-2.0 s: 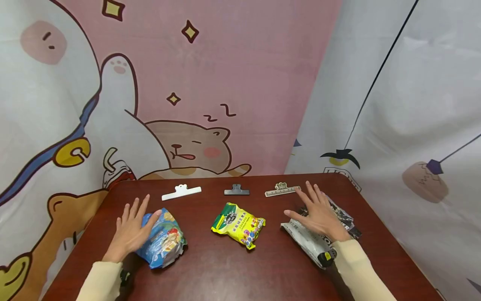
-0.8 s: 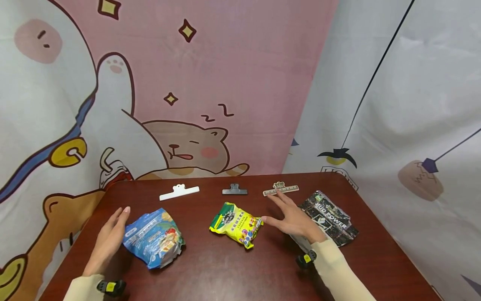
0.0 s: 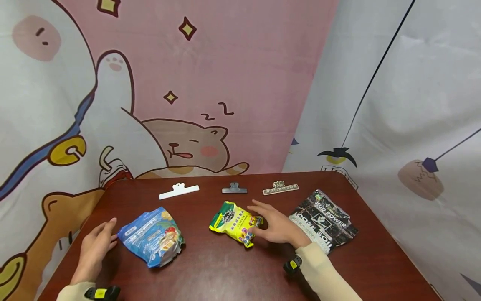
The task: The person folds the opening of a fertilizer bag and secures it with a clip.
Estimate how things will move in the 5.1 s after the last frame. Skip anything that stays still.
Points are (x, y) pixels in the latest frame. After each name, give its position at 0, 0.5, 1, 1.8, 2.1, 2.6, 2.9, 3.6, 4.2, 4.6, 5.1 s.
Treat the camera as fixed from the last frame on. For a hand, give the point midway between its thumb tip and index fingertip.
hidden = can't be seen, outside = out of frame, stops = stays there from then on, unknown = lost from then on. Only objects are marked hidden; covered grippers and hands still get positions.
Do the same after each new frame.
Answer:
blue fertilizer bag: (153, 237) (153, 237) (153, 237) (155, 236) (156, 235) (158, 234) (159, 231) (163, 228) (166, 229) stops
left hand: (110, 222) (115, 241) (122, 244) (132, 237) (134, 233) (135, 227) (137, 222) (142, 212) (149, 206) stops

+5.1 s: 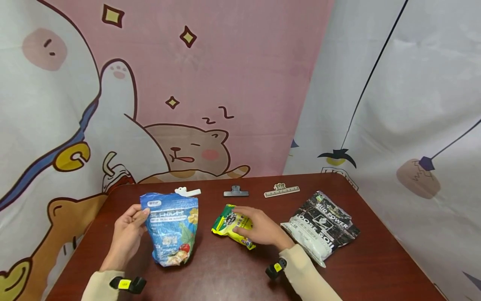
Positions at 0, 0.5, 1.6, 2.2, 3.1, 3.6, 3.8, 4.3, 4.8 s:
left hand: (155, 209) (154, 210) (152, 213) (150, 216) (152, 213) (155, 217) stops
right hand: (237, 221) (216, 218) (190, 219) (187, 219) (190, 212) (190, 216) stops

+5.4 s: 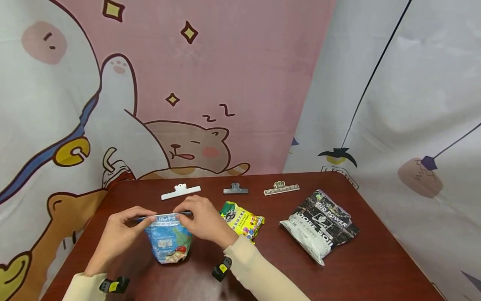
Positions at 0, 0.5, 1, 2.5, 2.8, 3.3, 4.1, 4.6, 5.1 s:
right hand: (179, 215) (169, 218) (168, 219) (174, 220) (175, 220) (179, 220) (184, 220) (185, 220) (189, 220)

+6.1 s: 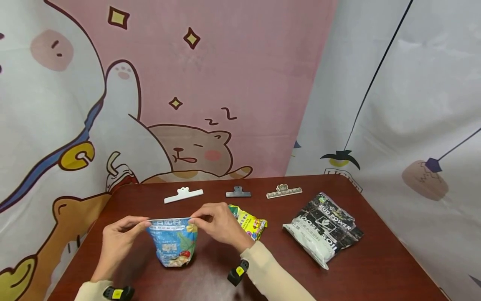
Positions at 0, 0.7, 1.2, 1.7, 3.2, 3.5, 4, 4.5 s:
right hand: (194, 222) (194, 223) (197, 215) (194, 210) (188, 190) (185, 190) (186, 194) (187, 196)

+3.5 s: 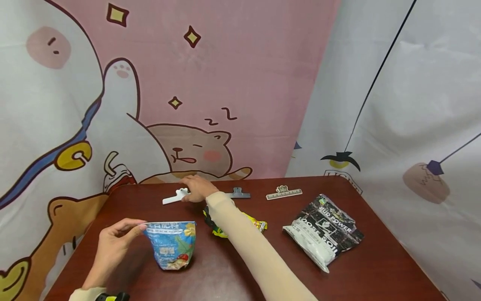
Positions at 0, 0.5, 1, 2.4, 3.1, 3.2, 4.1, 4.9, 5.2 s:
right hand: (184, 191) (185, 195) (186, 197) (187, 198) (188, 201) (188, 200) (191, 194) stops

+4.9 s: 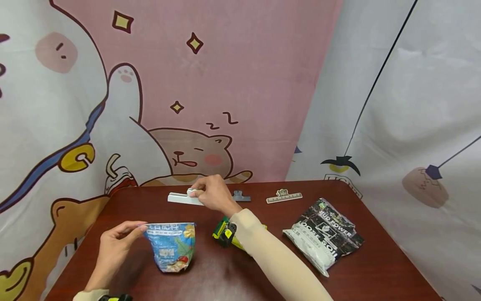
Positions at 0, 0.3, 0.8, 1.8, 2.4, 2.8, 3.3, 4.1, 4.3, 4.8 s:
white bag clip: (188, 198) (188, 200) (184, 205) (170, 216) (169, 218) (168, 220) (165, 223) (161, 224) stops
right hand: (194, 193) (194, 196) (190, 199) (175, 209) (174, 211) (172, 214) (167, 216) (163, 219) stops

